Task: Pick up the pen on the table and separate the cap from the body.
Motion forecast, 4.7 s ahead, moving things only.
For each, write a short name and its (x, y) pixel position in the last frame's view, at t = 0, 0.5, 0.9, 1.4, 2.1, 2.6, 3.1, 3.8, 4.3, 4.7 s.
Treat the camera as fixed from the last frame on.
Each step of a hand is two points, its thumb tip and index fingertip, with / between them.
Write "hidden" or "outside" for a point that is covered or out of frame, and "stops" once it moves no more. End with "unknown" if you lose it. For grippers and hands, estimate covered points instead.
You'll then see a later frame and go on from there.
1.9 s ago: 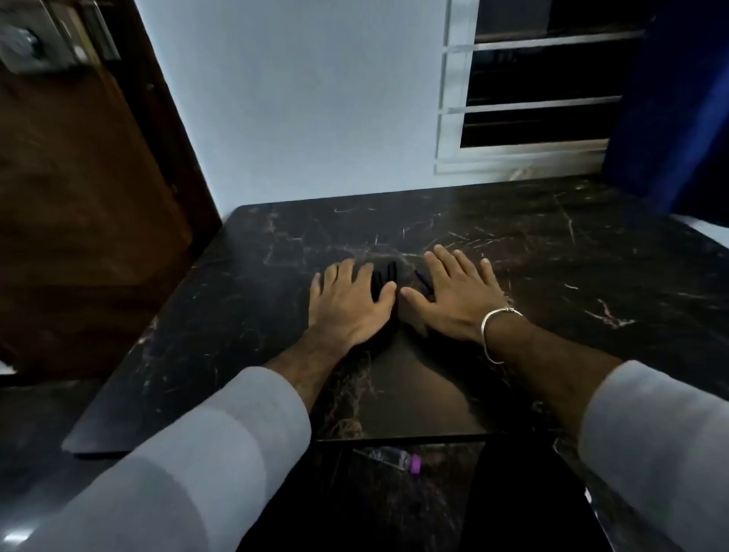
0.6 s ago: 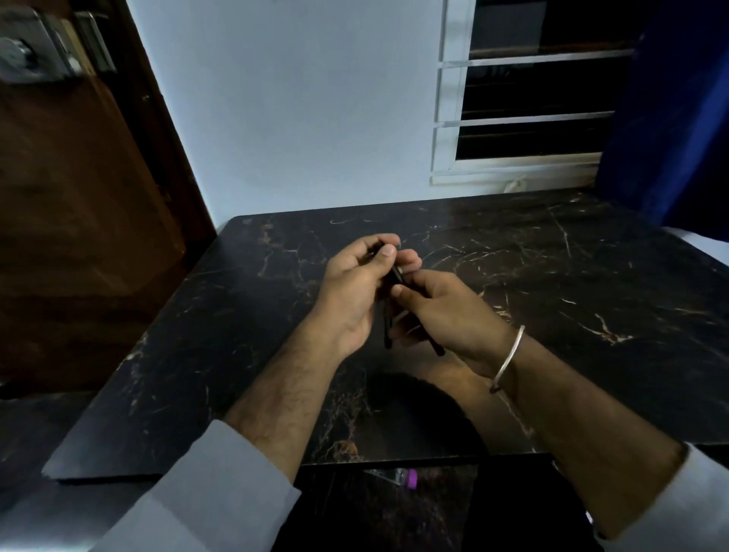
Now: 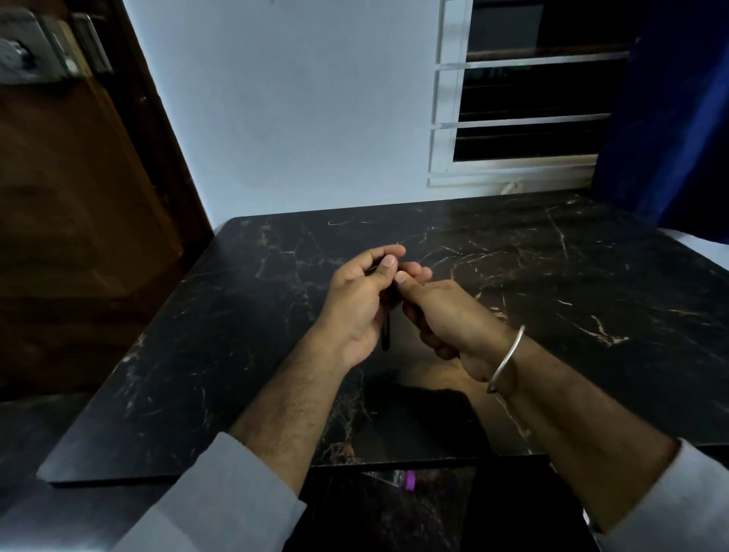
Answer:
black pen barrel: (396, 285) (453, 332) (440, 329) (421, 317) (419, 305) (421, 309) (435, 329) (447, 346) (442, 355) (455, 359)
black pen cap: (378, 266) (352, 308) hidden hidden hidden hidden hidden (341, 328) stops
blue-tipped pen grip section: hidden (419, 293) (406, 285) (391, 276) (395, 279) (392, 286) (349, 294) hidden hidden (329, 340)
blue ink refill: hidden hidden hidden hidden hidden hidden (404, 302) (408, 306) (409, 300) (348, 278)
left hand: (392, 263)/(406, 254) (358, 291)/(353, 287) (366, 320)/(357, 308) (391, 266)/(408, 251) (399, 274)/(396, 262) (396, 288)/(403, 276) (353, 278)/(350, 279) (367, 349)/(352, 329) (397, 300)/(402, 287) (315, 246)/(316, 245)
right hand: (397, 266)/(401, 303) (429, 311)/(421, 306) (421, 307)/(406, 296) (409, 298)/(390, 309) (411, 303)/(403, 319) (409, 309)/(408, 319) (415, 330)/(423, 328) (419, 334)/(422, 332) (408, 331)/(413, 332) (419, 342)/(424, 341)

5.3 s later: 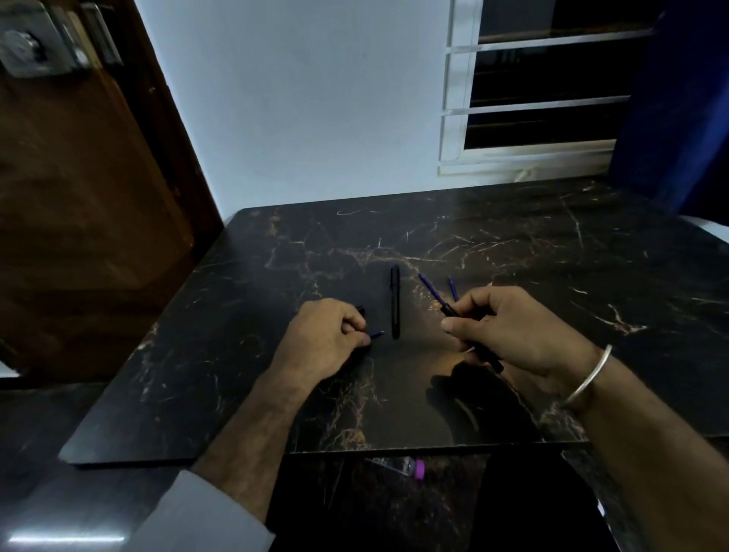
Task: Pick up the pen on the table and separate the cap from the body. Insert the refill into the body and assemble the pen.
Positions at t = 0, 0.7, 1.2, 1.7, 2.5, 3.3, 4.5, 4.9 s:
black pen barrel: (473, 339) (404, 313) (404, 312) (390, 294) (321, 267) (306, 295) (347, 283) (356, 284)
blue-tipped pen grip section: (339, 328) (339, 328) (339, 328) (339, 328) (339, 328) (337, 327) (410, 249) (404, 264)
blue ink refill: (371, 336) (323, 348) stops
blue ink refill: (453, 289) hidden hidden (458, 228) (340, 216) (329, 255) (382, 261) hidden
left hand: (369, 338)/(368, 325) (402, 313)/(401, 303) (406, 317)/(405, 302) (388, 304)/(393, 285) (316, 279)/(323, 259) (298, 307)/(307, 289) (338, 291)/(352, 278) (350, 289)/(366, 277)
right hand: (442, 324)/(444, 325) (438, 286)/(441, 283) (423, 272)/(431, 277) (464, 220)/(458, 222) (387, 296)/(378, 289) (346, 319)/(341, 316) (419, 251)/(411, 242) (407, 264)/(397, 261)

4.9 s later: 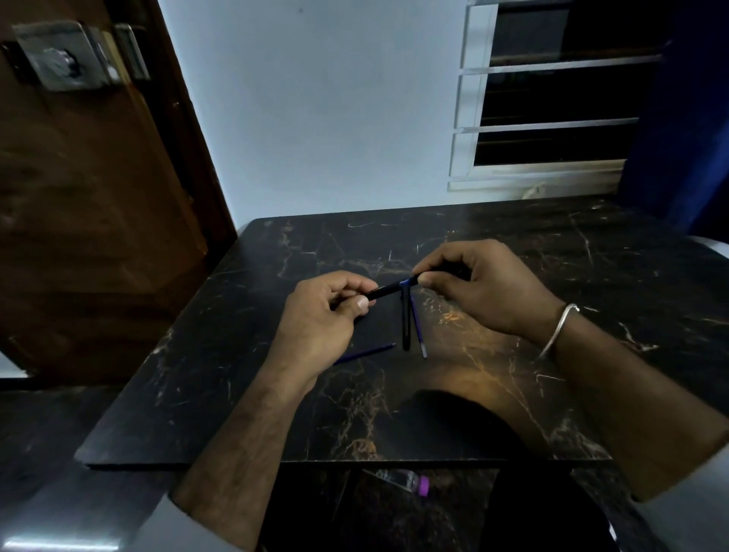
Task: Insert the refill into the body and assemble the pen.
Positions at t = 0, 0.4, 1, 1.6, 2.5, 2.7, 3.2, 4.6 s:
black pen barrel: (370, 296) (369, 303) (366, 300) (367, 292) (300, 306) (292, 310) (337, 300) (532, 300)
black pen cap: (353, 319) (353, 319) (353, 319) (353, 319) (351, 318) (345, 307) (380, 285) (499, 277)
blue-tipped pen grip section: (420, 278) (417, 285) (407, 287) (412, 279) (333, 293) (325, 296) (369, 292) hidden
blue ink refill: (357, 356) (357, 356) (357, 356) (357, 356) (357, 356) (357, 356) (357, 356) (379, 347)
left hand: (364, 300)/(381, 289) (362, 306)/(381, 292) (355, 304)/(374, 289) (355, 297)/(371, 285) (292, 310)/(298, 293) (285, 311)/(290, 295) (328, 302)/(338, 288) (365, 347)/(367, 342)
right hand: (421, 277)/(412, 274) (421, 266)/(426, 279) (413, 276)/(422, 284) (406, 292)/(415, 275) (363, 308)/(348, 296) (359, 305)/(343, 299) (393, 276)/(384, 271) (538, 311)/(537, 299)

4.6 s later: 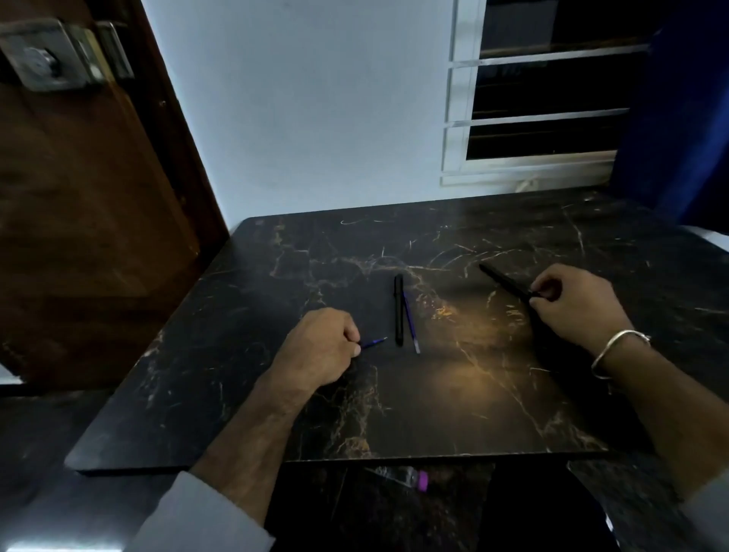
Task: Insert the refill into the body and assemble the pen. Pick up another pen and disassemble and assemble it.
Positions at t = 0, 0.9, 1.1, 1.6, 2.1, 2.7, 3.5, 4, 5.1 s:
black pen barrel: (399, 312) (406, 278) (411, 274) (404, 291) (373, 278) (402, 291) (395, 311) (389, 317) (388, 298)
black pen cap: (399, 287) (406, 275) (411, 270) (392, 261) (386, 246) (432, 287) (475, 316) (452, 301) (456, 323)
blue-tipped pen grip section: hidden hidden hidden hidden hidden hidden (425, 308) (407, 317) (418, 300)
blue ink refill: (369, 344) (369, 329) (371, 329) (323, 371) stops
left hand: (357, 344)/(359, 339) (361, 337)/(361, 326) (365, 334)/(362, 324) (353, 316)/(359, 317) (372, 283)/(388, 281) (396, 291)/(405, 301) (408, 305)/(416, 297) (401, 319)/(410, 318) (402, 303)/(402, 301)
right hand: (530, 304)/(530, 292) (399, 317)/(401, 306) (406, 309)/(410, 292) (404, 309)/(408, 306) (401, 269)/(406, 291) (420, 268)/(424, 278) (438, 284)/(435, 314) (408, 302)/(415, 316) (412, 286)/(410, 302)

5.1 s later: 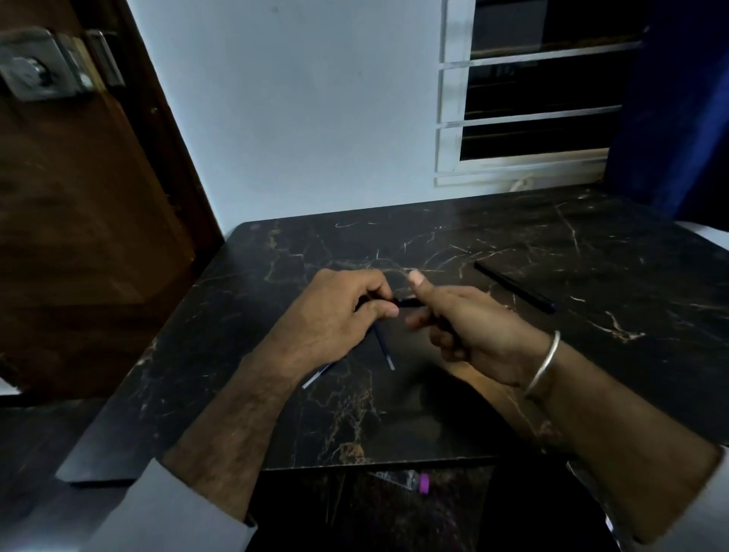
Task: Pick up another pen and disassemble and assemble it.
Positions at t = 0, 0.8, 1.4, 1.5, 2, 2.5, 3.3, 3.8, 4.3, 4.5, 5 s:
black pen barrel: (378, 302) (394, 328) (348, 319) (363, 321) (393, 325) (378, 302) (360, 337) (382, 332) (388, 318) (391, 321) (380, 312)
black pen cap: (445, 326) (484, 315) (509, 308) (505, 313) (514, 306) (481, 315) (521, 305) (469, 316) (524, 276) (514, 286) (491, 318)
blue-tipped pen grip section: (410, 303) (424, 330) (484, 317) (482, 324) (474, 324) (466, 325) (496, 319) (497, 324) (499, 331) hidden hidden
blue ink refill: (383, 344) (383, 344) (383, 344) (383, 344) (396, 319) (409, 295) (392, 328) (420, 330) (467, 286) (461, 295) (407, 301)
blue ink refill: hidden hidden (447, 321) (444, 324) (455, 319) (421, 342) (400, 338) stops
left hand: (394, 305)/(395, 304) (410, 332)/(410, 338) (370, 328)/(364, 325) (387, 330)/(375, 329) (398, 335)/(396, 328) (393, 311)/(392, 319) (377, 344)/(368, 354) (401, 334)/(391, 339) (406, 307)/(414, 316) (412, 312)/(416, 316) (413, 298)/(401, 326)
right hand: (404, 288)/(403, 305) (418, 310)/(420, 339) (477, 324)/(475, 317) (475, 333)/(471, 327) (489, 322)/(481, 317) (458, 332)/(450, 327) (495, 321)/(491, 318) (423, 310)/(422, 314) (485, 254)/(470, 263) (475, 267)/(461, 277) (470, 295)/(461, 292)

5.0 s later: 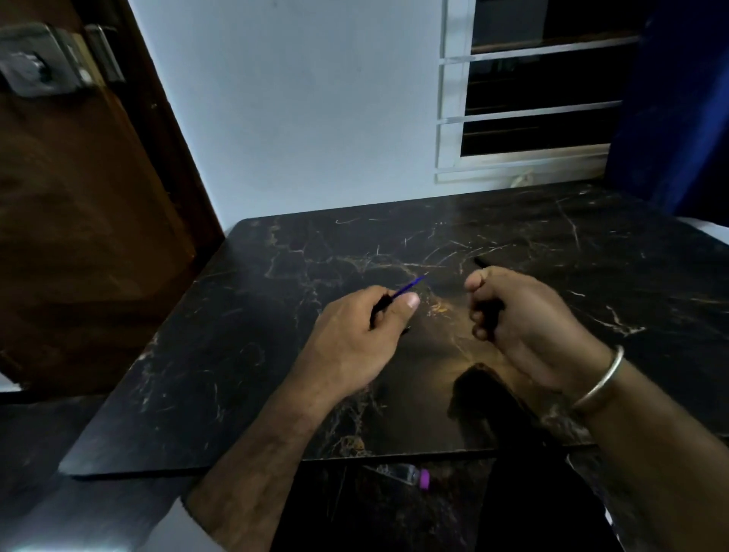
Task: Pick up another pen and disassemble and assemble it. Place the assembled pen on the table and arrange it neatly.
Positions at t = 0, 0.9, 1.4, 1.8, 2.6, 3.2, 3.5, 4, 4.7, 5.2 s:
black pen barrel: (380, 306) (385, 306) (389, 306) (407, 311) (405, 312) (405, 315) (401, 313) (408, 319) (405, 316) (407, 327)
black pen cap: (491, 312) (517, 281) (498, 295) (486, 297) (503, 295) (492, 307) (493, 308) (484, 316) (488, 315) (465, 327)
blue-tipped pen grip section: hidden (459, 279) (441, 291) (434, 308) (446, 308) (439, 312) (431, 310) (430, 317) (443, 313) (427, 327)
left hand: (413, 292)/(401, 320) (406, 292)/(404, 314) (405, 298)/(410, 300) (401, 317)/(423, 267) (401, 318)/(421, 311) (399, 321)/(420, 316) (398, 319)/(418, 312) (405, 324)/(425, 319) (401, 320)/(420, 319) (404, 328)/(426, 329)
right hand: (471, 289)/(461, 286) (471, 289)/(458, 269) (456, 297)/(441, 278) (444, 288)/(447, 318) (461, 286)/(457, 304) (449, 298)/(447, 305) (446, 307)/(445, 299) (436, 311)/(440, 323) (441, 323)/(446, 312) (435, 321)/(433, 317)

